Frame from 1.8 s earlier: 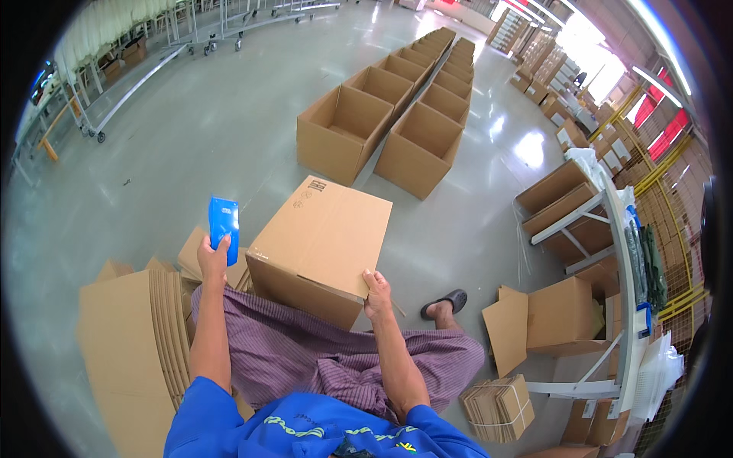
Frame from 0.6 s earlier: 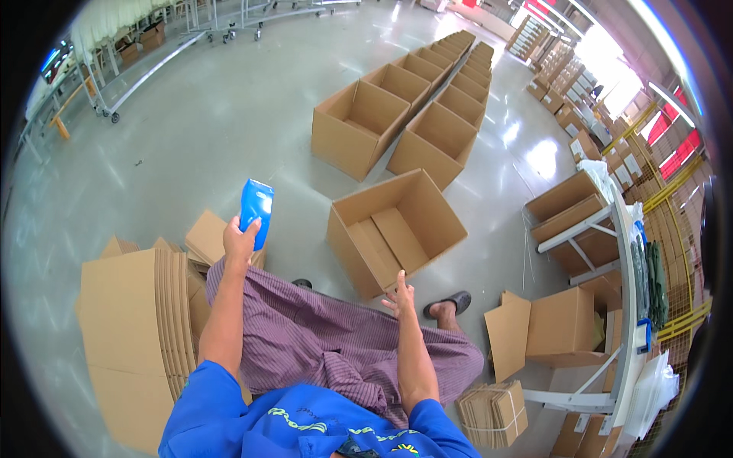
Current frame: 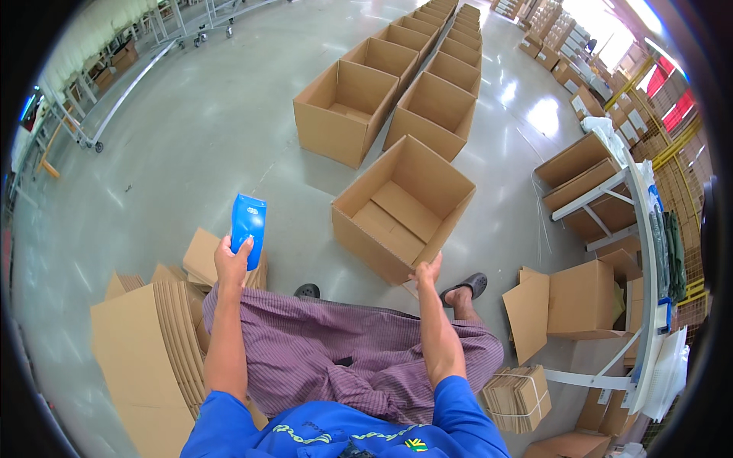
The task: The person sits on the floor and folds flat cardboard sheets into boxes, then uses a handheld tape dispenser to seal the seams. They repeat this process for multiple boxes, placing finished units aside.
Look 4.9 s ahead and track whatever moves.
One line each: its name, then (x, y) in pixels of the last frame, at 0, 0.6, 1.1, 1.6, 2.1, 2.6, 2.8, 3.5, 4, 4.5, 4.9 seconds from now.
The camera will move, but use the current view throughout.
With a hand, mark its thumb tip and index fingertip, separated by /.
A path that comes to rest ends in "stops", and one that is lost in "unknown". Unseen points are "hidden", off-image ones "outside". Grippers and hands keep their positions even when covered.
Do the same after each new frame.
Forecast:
brown cardboard box: (403, 210) (405, 175) (410, 160) stops
blue tape dispenser: (247, 229) (258, 225) (282, 205) (252, 266) (259, 292) (285, 319) (279, 347) (237, 365) stops
bunch of small cardboard sheets: (211, 258) (211, 258) (211, 258) (211, 258) (211, 258) (211, 258) (211, 258) (211, 258) (218, 262) (218, 261) (237, 226)
left hand: (250, 240)/(244, 235) (256, 242)/(250, 237) (286, 223)/(279, 219) (257, 270)/(252, 269) (266, 297)/(260, 293) (302, 328)/(291, 320) (300, 359)/(293, 355) (250, 307)/(250, 308) (245, 295)/(248, 298) (237, 275)/(240, 286) (250, 272)/(250, 269)
right hand: (420, 258)/(437, 249) (436, 216)/(443, 210) (393, 323)/(391, 313) (414, 331)/(411, 322) (408, 338)/(406, 330) (405, 288)/(402, 291) (413, 287)/(415, 295) (405, 300)/(404, 297) (392, 334)/(390, 326) (397, 325)/(397, 322) (369, 266)/(371, 253)

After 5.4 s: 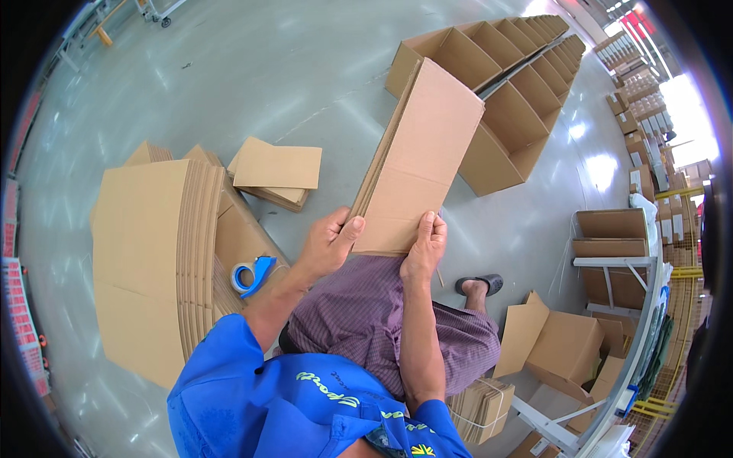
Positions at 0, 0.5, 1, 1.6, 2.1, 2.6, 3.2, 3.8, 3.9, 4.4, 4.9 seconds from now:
bunch of small cardboard sheets: (415, 158) (407, 163) (292, 174) (285, 176) stops
small cardboard insert sheet: hidden (421, 165) (437, 197) (479, 196) (519, 138) hidden hidden hidden hidden hidden hidden
folding brown cardboard box: (140, 266) (140, 266) (140, 266) (140, 266) (140, 266) (140, 266) (145, 283) (145, 269) (141, 261) (135, 259) (119, 181)
left hand: (361, 217)/(348, 237) (350, 209)/(355, 232) (273, 196)/(260, 197) (435, 225)/(433, 213) (467, 193)/(467, 185) (285, 257)/(285, 252) (185, 314)/(161, 323) (166, 355)/(166, 371) (168, 357)/(167, 371) (154, 349)/(159, 351) (104, 179)/(106, 179)
right hand: (430, 214)/(424, 212) (449, 231)/(439, 234) (459, 259)/(451, 263) (467, 279)/(462, 271) (448, 311)/(447, 307) (428, 301)/(431, 297) (433, 310)/(435, 307) (433, 309)/(434, 307) (435, 311)/(436, 308) (426, 304)/(429, 300) (406, 245)/(404, 249)

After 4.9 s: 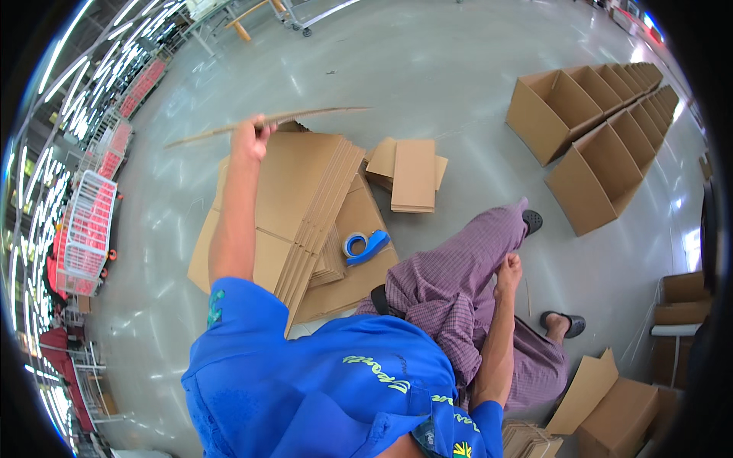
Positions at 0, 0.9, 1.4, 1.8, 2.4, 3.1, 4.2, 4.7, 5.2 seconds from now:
folding brown cardboard box: (273, 120) (556, 214) (536, 205) (527, 195) (559, 216) (568, 268) (543, 270) (548, 265) (538, 272)
left hand: (259, 115)/(260, 116) (472, 101)/(487, 125) (528, 244)/(522, 240) (546, 230)/(521, 204) (500, 226)/(501, 209) (499, 223)/(516, 199) (474, 288)/(484, 277) (513, 262)/(522, 250) (500, 206)/(496, 207)
right hand: (504, 254)/(502, 257) (569, 268)/(590, 258) (547, 235)/(549, 238) (544, 239)/(543, 241) (583, 264)/(595, 260) (574, 350)/(601, 339) (492, 285)/(504, 263) (534, 260)/(538, 248) (575, 270)/(579, 273)

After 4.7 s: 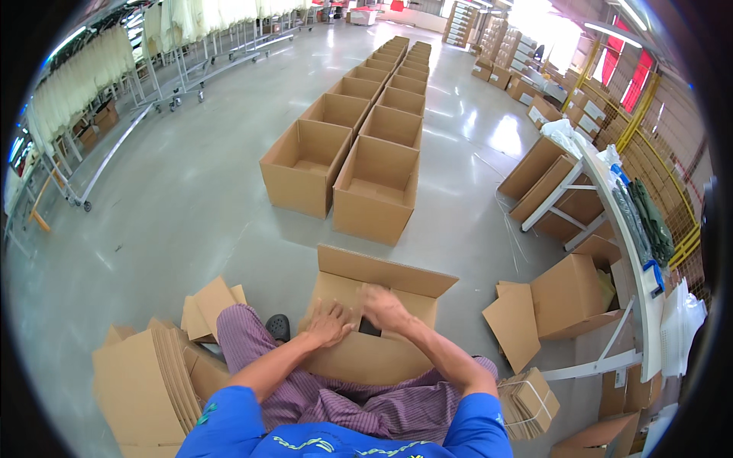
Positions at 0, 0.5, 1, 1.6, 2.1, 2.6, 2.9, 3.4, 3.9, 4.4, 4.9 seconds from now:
blue tape dispenser: (234, 402) (234, 402) (234, 402) (234, 402) (234, 402) (234, 402) (234, 402) (232, 403) (228, 380) (362, 316) (376, 325)
folding brown cardboard box: (372, 318) (372, 325) (367, 331) (358, 329) (358, 338) (368, 336) (361, 333) (375, 327) (367, 333) stops
left hand: (351, 328)/(351, 311) (308, 292)/(308, 293) (317, 295)/(311, 294) (298, 297)/(297, 299) (295, 304)/(293, 316) (317, 305)/(314, 317) (323, 301)/(321, 309) (248, 385)/(242, 384) (231, 378)/(220, 380) (350, 316)/(352, 308) (367, 325)/(369, 322)
right hand: (365, 312)/(361, 301) (404, 290)/(410, 288) (407, 333)/(415, 333) (427, 324)/(424, 327) (432, 330)/(429, 338) (439, 318)/(446, 316) (425, 303)/(436, 295) (393, 317)/(398, 316) (381, 322)/(383, 324) (384, 316)/(383, 316) (417, 325)/(428, 331)

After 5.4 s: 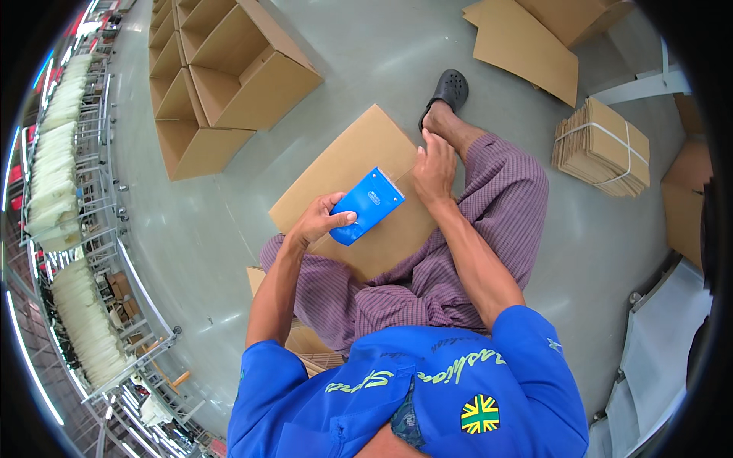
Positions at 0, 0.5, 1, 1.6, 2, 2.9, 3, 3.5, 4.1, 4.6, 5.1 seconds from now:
blue tape dispenser: (366, 205) (372, 203) (375, 206) (383, 197) (384, 198) (376, 209) (351, 231) (299, 284) (312, 275) (327, 261) (329, 261)
folding brown cardboard box: (361, 195) (361, 191) (361, 191) (363, 192) (363, 192) (349, 210) (346, 213) (346, 221) (345, 221) (321, 232) (282, 255)
left hand: (355, 217)/(360, 202) (365, 205)/(365, 203) (373, 198)/(362, 208) (385, 189)/(372, 198) (386, 189)/(371, 200) (373, 209)/(358, 216) (346, 233)/(334, 237) (285, 291)/(282, 291) (297, 284)/(293, 284) (312, 269)/(313, 265) (314, 267)/(315, 266)
right hand: (412, 147)/(426, 132) (394, 171)/(390, 179) (428, 136)/(432, 144) (425, 149)/(432, 154) (424, 122)/(441, 107) (395, 121)/(408, 100) (398, 120)/(412, 98) (419, 110)/(433, 93) (425, 109)/(438, 94) (313, 213)/(311, 193) (305, 214)/(309, 196)

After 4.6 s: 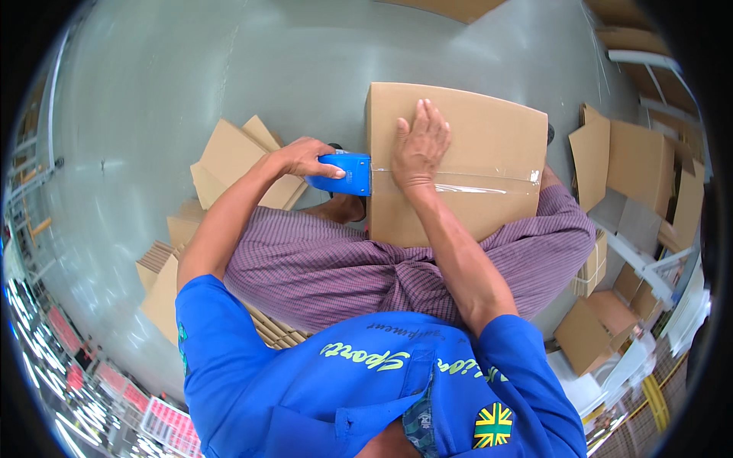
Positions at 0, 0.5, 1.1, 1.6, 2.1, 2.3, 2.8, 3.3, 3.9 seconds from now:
blue tape dispenser: (340, 173) (332, 174) (344, 169) (337, 159) (340, 110) (395, 139) (329, 102) (271, 112) (302, 113)
folding brown cardboard box: (455, 168) (406, 156) (448, 158) (460, 159) (457, 154) (457, 153) (433, 137) (426, 147) (470, 144)
left hand: (341, 178)/(324, 167) (336, 174)/(318, 169) (348, 171)/(331, 161) (336, 168)/(316, 161) (349, 125)/(326, 125) (408, 160)/(386, 153) (332, 110)/(320, 109) (262, 113)/(264, 111) (297, 116)/(290, 110)
right hand: (408, 125)/(424, 106) (408, 121)/(419, 106) (362, 164)/(361, 120) (362, 152)/(352, 116) (513, 146)/(537, 146) (510, 142)/(520, 141) (373, 173)/(407, 128) (402, 180)/(414, 134) (489, 174)/(486, 146)

